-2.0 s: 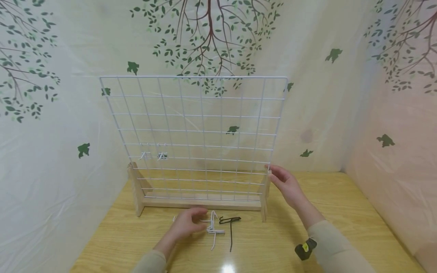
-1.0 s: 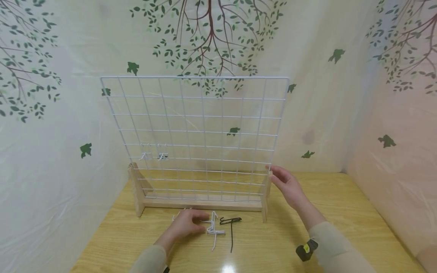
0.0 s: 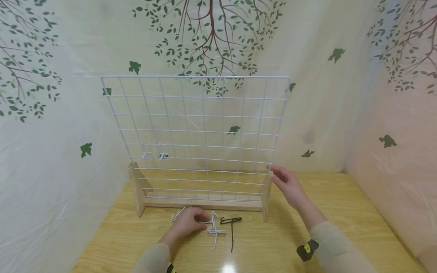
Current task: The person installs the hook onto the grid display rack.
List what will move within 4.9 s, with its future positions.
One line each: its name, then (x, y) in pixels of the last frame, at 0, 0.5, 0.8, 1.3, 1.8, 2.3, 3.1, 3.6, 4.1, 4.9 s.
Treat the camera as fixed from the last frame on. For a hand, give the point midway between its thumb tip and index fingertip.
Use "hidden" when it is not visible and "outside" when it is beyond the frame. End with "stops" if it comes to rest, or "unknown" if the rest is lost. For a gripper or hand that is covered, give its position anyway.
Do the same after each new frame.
white metal hook: (213, 221) (213, 223) (213, 223) (213, 222) (213, 220) (215, 217) (219, 218) (221, 217) (217, 212) (202, 201)
left hand: (209, 223) (209, 224) (209, 224) (209, 220) (209, 216) (210, 215) (213, 216) (215, 214) (211, 209) (196, 199)

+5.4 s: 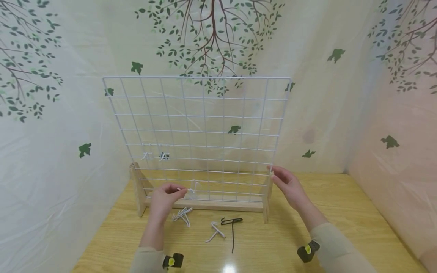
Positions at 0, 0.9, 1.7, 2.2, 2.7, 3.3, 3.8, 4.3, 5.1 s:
white metal hook: (192, 190) (176, 172) (175, 157) (176, 151) (179, 148) (182, 152) stops
left hand: (186, 190) (169, 173) (168, 159) (172, 153) (176, 151) (182, 155) (184, 163) (191, 177) (202, 191)

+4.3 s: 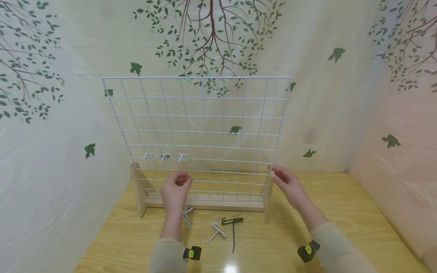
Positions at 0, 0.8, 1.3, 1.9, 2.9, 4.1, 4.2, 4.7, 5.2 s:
left hand: (190, 177) (201, 191) (204, 201) (205, 210) (207, 220) (213, 235) stops

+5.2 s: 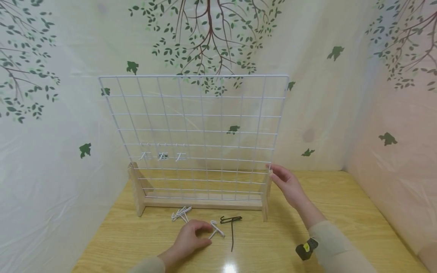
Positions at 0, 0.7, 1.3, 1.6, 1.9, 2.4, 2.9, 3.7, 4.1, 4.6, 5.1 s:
white metal hook: (216, 230) (217, 231) (217, 232) (218, 234) (215, 233) (213, 230) (209, 225) (207, 207) (205, 201) (205, 196) (202, 189)
left hand: (213, 235) (213, 235) (212, 234) (211, 233) (210, 230) (208, 226) (205, 221) (201, 204) (199, 201) (199, 195) (198, 188)

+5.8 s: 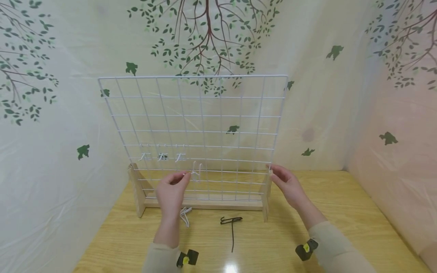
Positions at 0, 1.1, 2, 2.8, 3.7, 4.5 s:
white metal hook: (195, 172) (192, 155) (196, 149) (198, 154) stops
left hand: (189, 174) (188, 156) (193, 151) (197, 156) (197, 172) (201, 183)

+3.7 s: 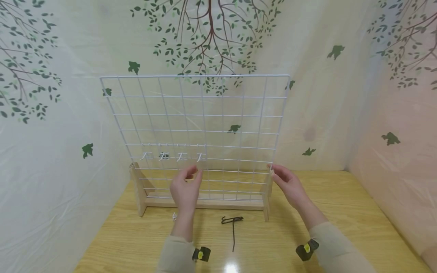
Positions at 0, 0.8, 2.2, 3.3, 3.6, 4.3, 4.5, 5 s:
left hand: (200, 170) (203, 181) (191, 201) (176, 208) (174, 211) stops

